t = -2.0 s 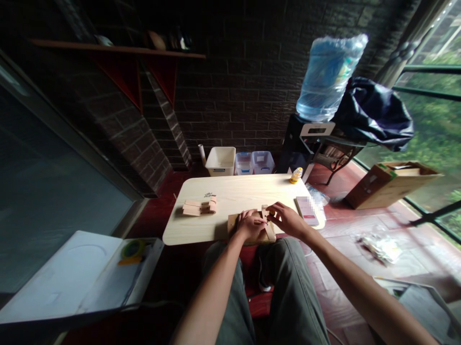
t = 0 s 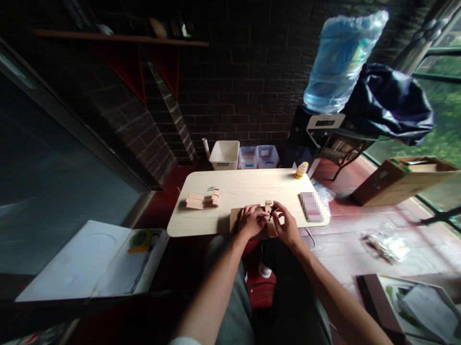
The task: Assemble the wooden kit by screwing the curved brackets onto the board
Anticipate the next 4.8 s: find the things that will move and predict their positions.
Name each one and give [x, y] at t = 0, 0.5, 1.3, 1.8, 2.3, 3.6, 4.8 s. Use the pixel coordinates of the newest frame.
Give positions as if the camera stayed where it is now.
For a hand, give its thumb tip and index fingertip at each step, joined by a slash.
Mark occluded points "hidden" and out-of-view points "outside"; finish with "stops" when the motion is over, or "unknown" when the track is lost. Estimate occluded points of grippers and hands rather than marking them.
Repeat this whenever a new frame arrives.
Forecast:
right hand: [275, 216]/[274, 203] [275, 218]/[275, 205] [273, 219]/[271, 205] [274, 219]/[270, 207] [274, 218]/[273, 206] [273, 213]/[269, 209] [270, 215]/[268, 212]

